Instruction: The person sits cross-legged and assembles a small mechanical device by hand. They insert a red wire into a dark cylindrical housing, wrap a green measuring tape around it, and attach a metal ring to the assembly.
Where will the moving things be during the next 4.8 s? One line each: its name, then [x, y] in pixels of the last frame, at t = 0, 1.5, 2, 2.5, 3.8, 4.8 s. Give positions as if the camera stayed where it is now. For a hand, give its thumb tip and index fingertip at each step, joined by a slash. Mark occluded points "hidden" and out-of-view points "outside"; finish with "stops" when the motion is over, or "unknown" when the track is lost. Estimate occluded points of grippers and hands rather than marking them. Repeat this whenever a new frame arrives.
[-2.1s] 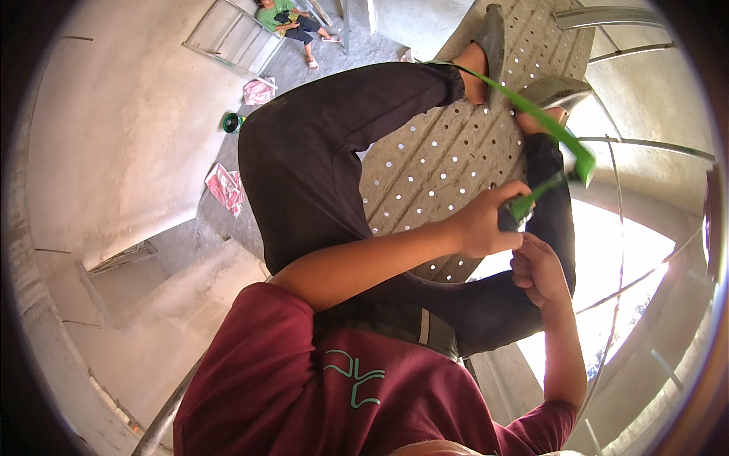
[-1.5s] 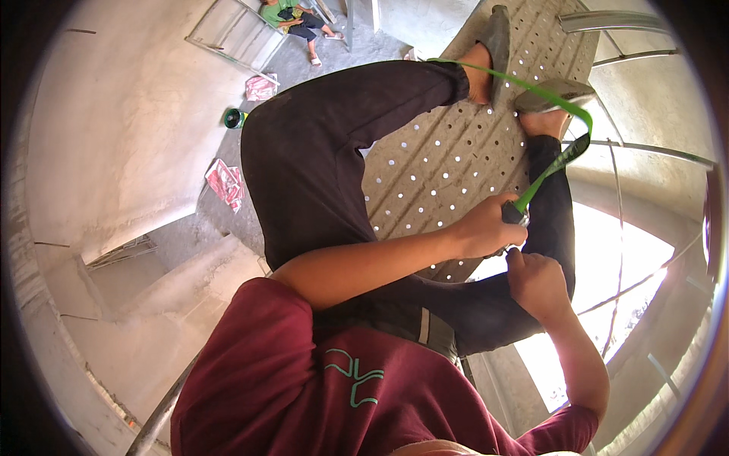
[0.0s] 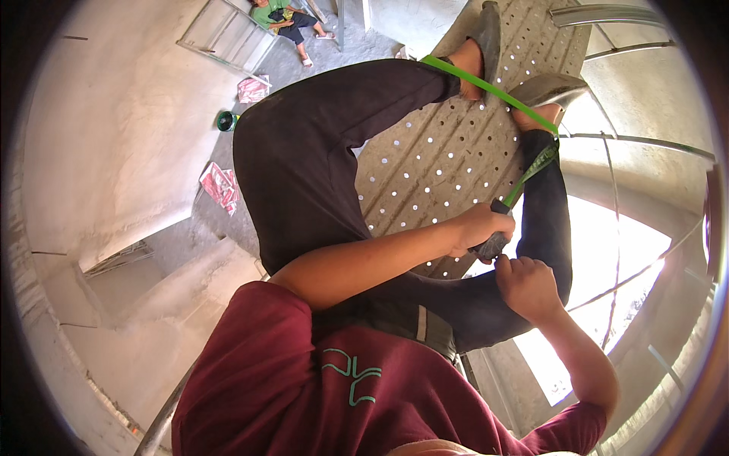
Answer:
tape measure body with green tape: [491, 233] [501, 210] [485, 209] [493, 254] [481, 228] [440, 172]
black tape measure cover: [497, 241] [509, 215] [494, 212] [499, 259] [486, 231] [446, 170]
small thin metal key: [498, 255] [510, 236] [508, 237] [509, 264] [494, 255] [473, 174]
left hand: [511, 233]/[509, 235] [512, 215]/[520, 204] [497, 221]/[515, 186] [495, 271]/[514, 224] [472, 219]/[512, 195] [408, 118]/[466, 148]
right hand: [507, 268]/[509, 271] [514, 247]/[516, 249] [515, 249]/[513, 247] [513, 270]/[502, 280] [501, 280]/[507, 262] [476, 179]/[480, 179]

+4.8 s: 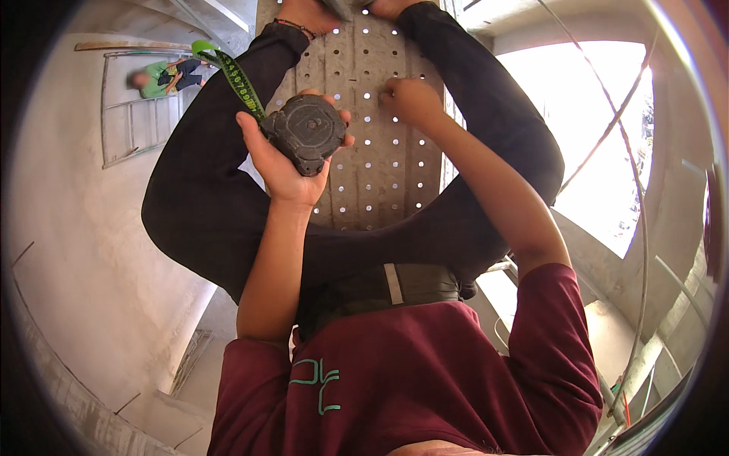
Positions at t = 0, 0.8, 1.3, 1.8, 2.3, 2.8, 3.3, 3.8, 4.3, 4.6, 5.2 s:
tape measure body with green tape: [306, 135] [343, 133] [348, 132] [350, 134] [351, 133] [342, 128] [313, 132] [309, 136] [313, 140] [324, 138] [416, 143]
black tape measure cover: [311, 128] [361, 129] [368, 125] [377, 123] [374, 127] [394, 119] [461, 80] [460, 95] [416, 110] [398, 142] [403, 145]
left hand: [238, 116]/[315, 91] [286, 119]/[344, 91] [285, 115]/[346, 93] [359, 123]/[355, 89] [353, 126]/[350, 90] [352, 124]/[348, 90] [286, 122]/[309, 86] [279, 125]/[311, 89] [283, 129]/[318, 91] [296, 127]/[325, 91] [309, 127]/[343, 88]
right hand: [387, 97]/[393, 94] [337, 161]/[342, 94] [343, 147]/[352, 93] [361, 139]/[365, 84] [361, 150]/[359, 85] [389, 137]/[378, 76] [510, 71]/[429, 32] [514, 84]/[424, 41] [403, 125]/[413, 86] [397, 155]/[403, 116] [409, 140]/[402, 116]

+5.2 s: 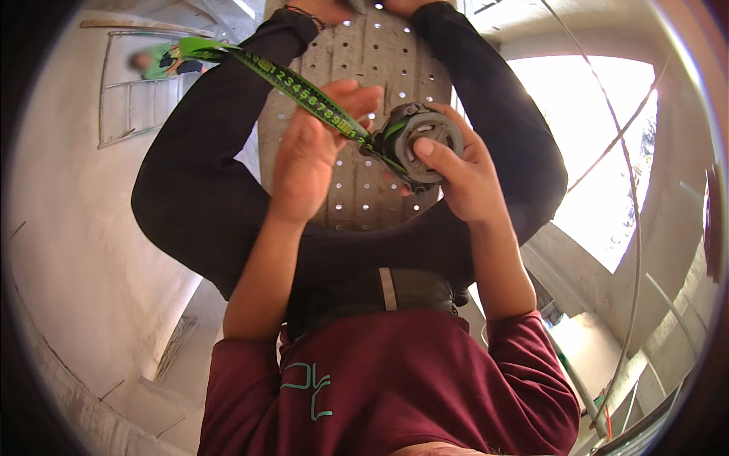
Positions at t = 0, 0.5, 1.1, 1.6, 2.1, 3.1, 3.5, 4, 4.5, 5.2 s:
tape measure body with green tape: [424, 146] [471, 164] [474, 165] [481, 164] [488, 164] [451, 165] [462, 164] [460, 167] [466, 166] [460, 167]
left hand: [314, 121]/[351, 82] [313, 92]/[324, 106] [401, 168]/[390, 144] [343, 169]/[322, 156] [347, 148]/[341, 124] [434, 185]/[422, 142] [400, 196]/[383, 164] [389, 196]/[372, 175] [394, 181]/[383, 160] [385, 179]/[376, 156]
right hand: [417, 142]/[410, 116] [462, 170]/[461, 133] [469, 164]/[455, 121] [487, 163]/[472, 124] [495, 158]/[474, 123] [453, 166]/[450, 120] [463, 161]/[450, 123] [462, 165]/[442, 127] [473, 161]/[446, 126] [461, 167]/[442, 121]

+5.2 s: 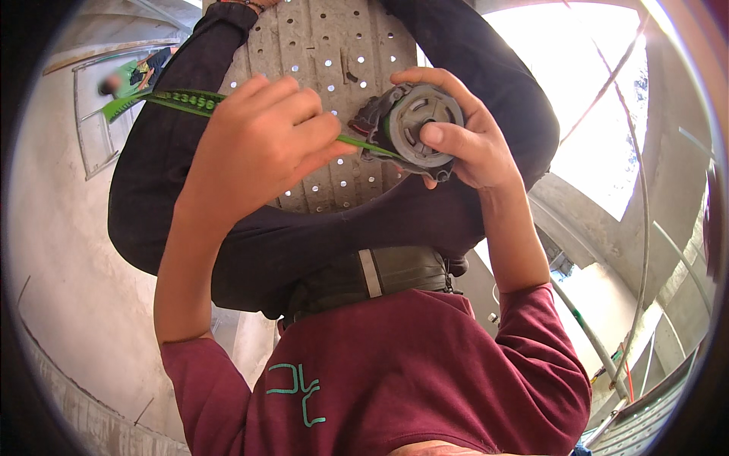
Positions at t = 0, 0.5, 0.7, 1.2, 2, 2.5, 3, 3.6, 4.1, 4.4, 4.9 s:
tape measure body with green tape: [423, 127] [420, 128] [421, 129] [408, 117] [411, 100] [414, 95] [419, 103] [439, 97] [424, 89] stops
left hand: [338, 156]/[320, 132] [346, 153]/[348, 123] [357, 162]/[359, 109] [403, 149]/[378, 91] [417, 137]/[383, 71] [420, 138]/[389, 59] [429, 147]/[402, 62] [433, 149]/[423, 46] [427, 143]/[414, 37] [439, 144]/[411, 39] [433, 141]/[414, 39]
right hand: [420, 127]/[396, 78] [421, 125]/[402, 79] [427, 127]/[403, 85] [409, 125]/[406, 85] [414, 96]/[411, 67] [407, 91]/[405, 65] [425, 84]/[409, 64] [436, 78]/[428, 50] [425, 80]/[419, 49] stops

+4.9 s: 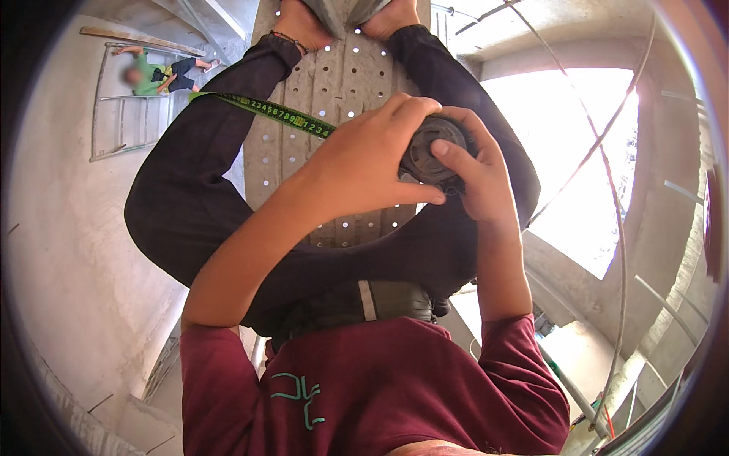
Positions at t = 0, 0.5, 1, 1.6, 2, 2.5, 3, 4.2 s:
tape measure body with green tape: [435, 150] [447, 149] [457, 159] [488, 166] [475, 163] [479, 163] [365, 174] [349, 205]
left hand: [435, 193]/[432, 112] [440, 193]/[432, 113] [444, 198]/[439, 122] [413, 183]/[385, 167] [410, 187]/[394, 170] [390, 162]/[383, 135] [339, 165]/[362, 153] [296, 188]/[333, 165]
right hand: [434, 143]/[431, 119] [445, 144]/[436, 123] [455, 145]/[444, 125] [491, 153]/[478, 129] [479, 149]/[463, 126] [490, 144]/[474, 121] [369, 178]/[382, 143] [345, 229]/[350, 173]

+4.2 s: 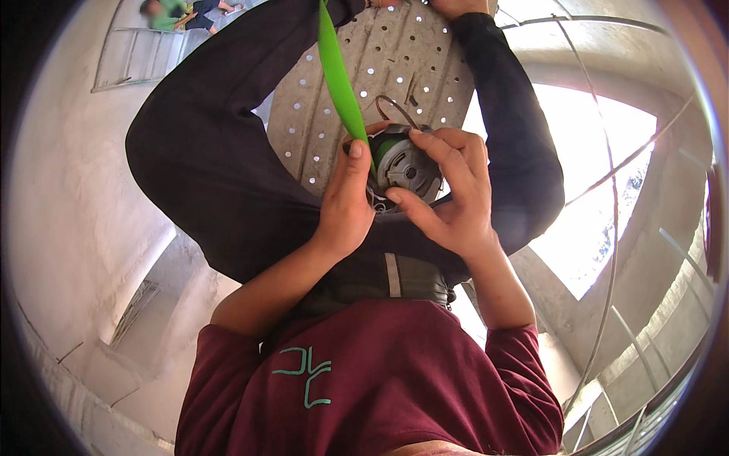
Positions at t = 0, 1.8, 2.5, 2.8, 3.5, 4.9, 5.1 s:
tape measure body with green tape: [403, 170] [372, 143] [397, 224] [380, 210] [379, 209] [369, 237] [331, 252]
left hand: [348, 139]/[388, 124] [360, 134]/[368, 116] [400, 225]/[404, 190] [385, 203]/[391, 181] [381, 195]/[397, 185] [370, 224]/[379, 209] [341, 244]/[347, 228]
right hand: [393, 195]/[417, 137] [413, 158]/[435, 120] [381, 85]/[358, 98] [322, 121]/[319, 123] [332, 125]/[321, 144] [443, 24]/[419, 26] [522, 10]/[508, 5]

